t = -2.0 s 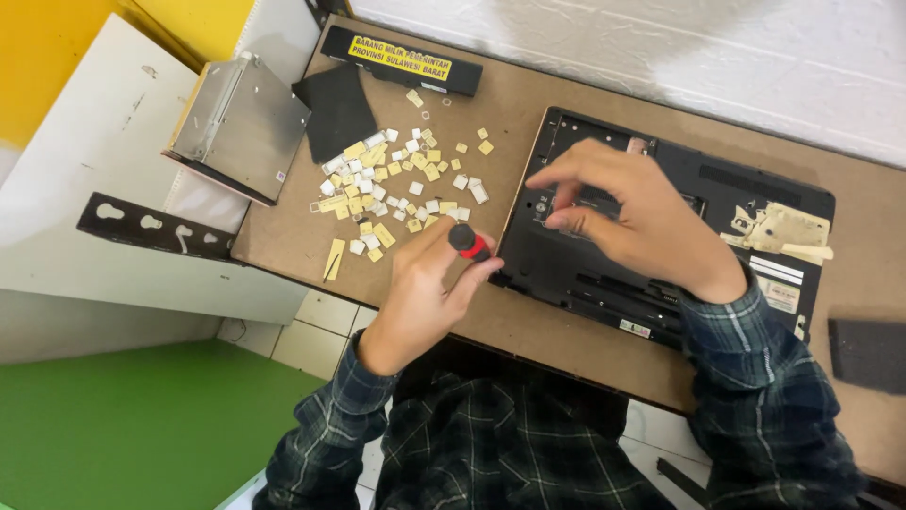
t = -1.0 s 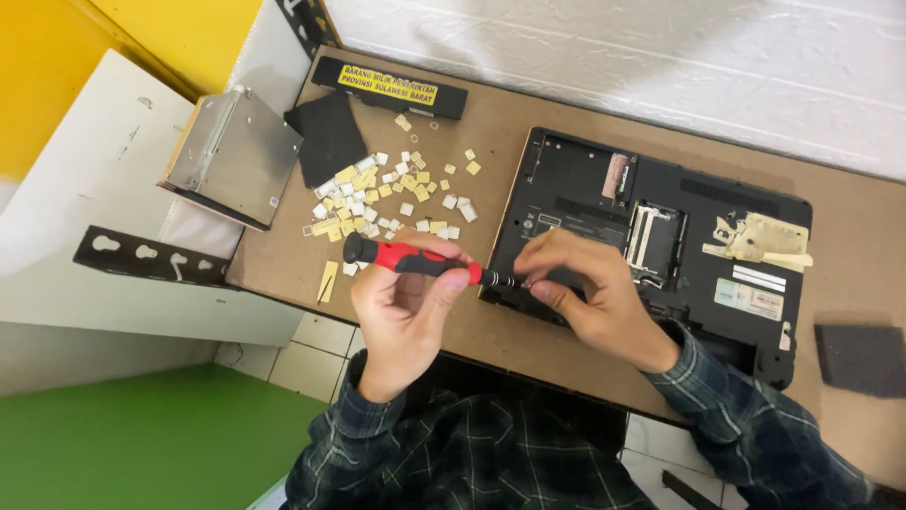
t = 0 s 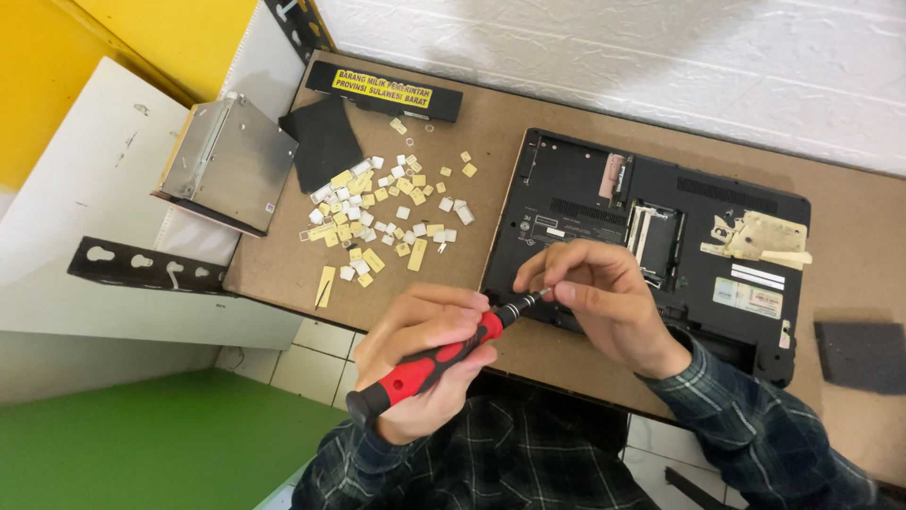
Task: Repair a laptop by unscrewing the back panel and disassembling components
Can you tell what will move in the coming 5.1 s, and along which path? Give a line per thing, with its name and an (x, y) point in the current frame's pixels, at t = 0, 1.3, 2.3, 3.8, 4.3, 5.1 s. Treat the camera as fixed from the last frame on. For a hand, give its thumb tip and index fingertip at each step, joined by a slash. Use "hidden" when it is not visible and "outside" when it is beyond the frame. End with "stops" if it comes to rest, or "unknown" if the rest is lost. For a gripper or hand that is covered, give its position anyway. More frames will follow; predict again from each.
red and black screwdriver: (450, 354) (453, 357) (439, 323) (433, 283) (461, 396) (451, 381)
tiny silver screw: (546, 290) (553, 292) hidden hidden (580, 321) (579, 322)
left hand: (490, 347)/(467, 331) (506, 354)/(469, 334) (486, 326)/(452, 302) (468, 286)/(448, 270) (501, 403)/(468, 370) (497, 396)/(450, 360)
right hand: (553, 290)/(550, 286) (549, 294)/(557, 287) (534, 293)/(545, 285) (516, 300)/(508, 278) (593, 316)/(591, 274) (580, 307)/(597, 280)

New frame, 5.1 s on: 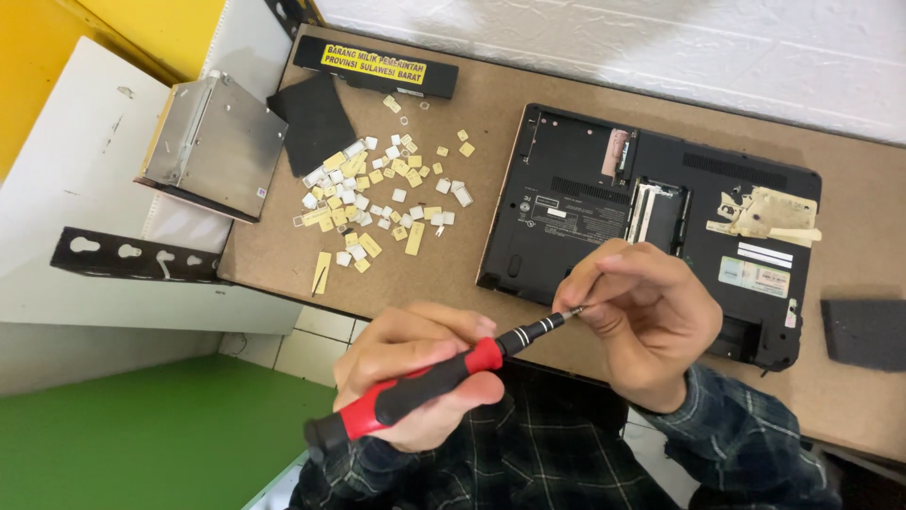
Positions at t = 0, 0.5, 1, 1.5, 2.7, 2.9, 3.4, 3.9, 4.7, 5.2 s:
red and black screwdriver: (447, 375) (448, 384) (456, 397) (449, 389) (402, 290) (394, 260) (403, 280) (405, 279) (414, 287) (427, 298)
tiny silver screw: (582, 309) (593, 312) (596, 322) (582, 314) (530, 276) (499, 257) (481, 275) (483, 272) (485, 275) hidden
left hand: (496, 390)/(446, 354) (474, 403)/(445, 368) (496, 409)/(460, 381) (498, 386)/(458, 368) (426, 286)/(407, 272) (418, 252)/(408, 249) (432, 274)/(415, 271) (426, 271)/(413, 268) (438, 280)/(424, 273) (463, 289)/(444, 286)
right hand: (583, 294)/(602, 264) (595, 298)/(616, 265) (602, 299)/(622, 271) (595, 291)/(604, 288) (570, 281)/(570, 221) (578, 260)/(569, 221) (542, 297)/(540, 276) stops

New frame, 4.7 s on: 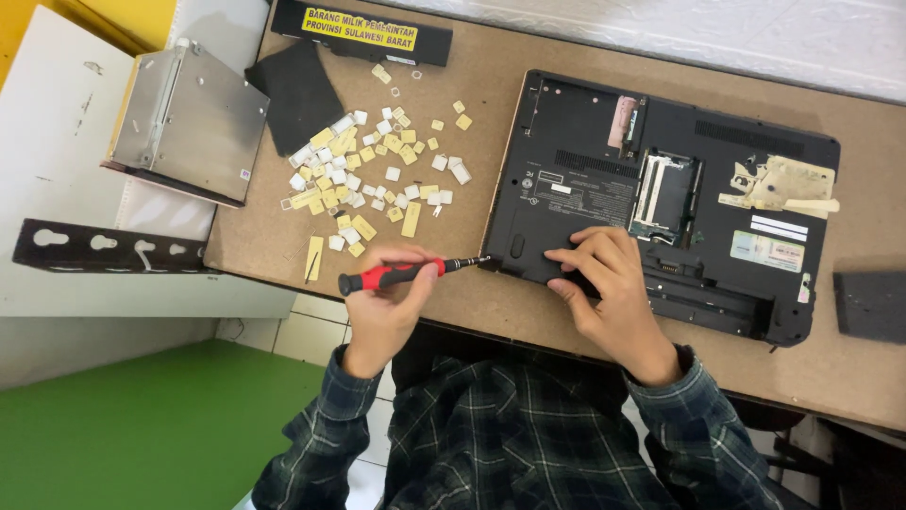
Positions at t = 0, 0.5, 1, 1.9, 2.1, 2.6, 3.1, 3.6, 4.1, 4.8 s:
red and black screwdriver: (413, 272) (429, 284) (463, 267) (502, 259) (493, 255) (494, 249) (498, 244) (501, 247) (486, 252) (491, 249)
left hand: (438, 264)/(424, 258) (467, 274)/(446, 271) (485, 260)/(470, 266) (503, 257)/(499, 259) (528, 289)/(496, 270) (497, 257)/(510, 249) (493, 251)/(495, 247) (507, 262)/(506, 255) (495, 260)/(497, 267) (500, 262)/(488, 262)
right hand: (547, 278)/(546, 257) (550, 279)/(549, 257) (527, 274)/(523, 254) (510, 230)/(476, 248) (484, 264)/(479, 250) (527, 216)/(468, 230) (498, 231)/(489, 231) (488, 258)/(498, 236) (502, 228)/(469, 242) (467, 266)/(476, 233)

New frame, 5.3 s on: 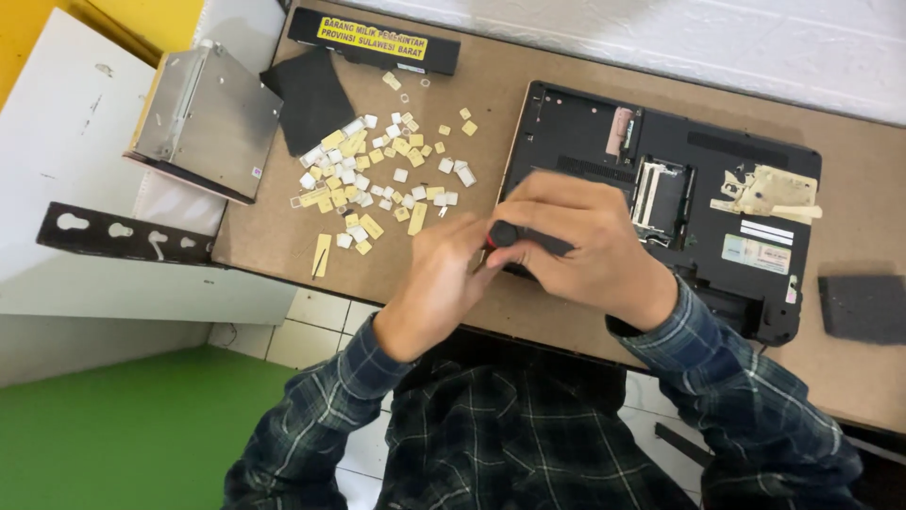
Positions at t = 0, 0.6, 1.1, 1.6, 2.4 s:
red and black screwdriver: (495, 239) (495, 231) (503, 222) (507, 225) (503, 234)
right hand: (484, 258)/(486, 223) (490, 243)/(479, 204) (483, 245)/(485, 187) (489, 246)/(493, 180) (527, 226)/(479, 147)

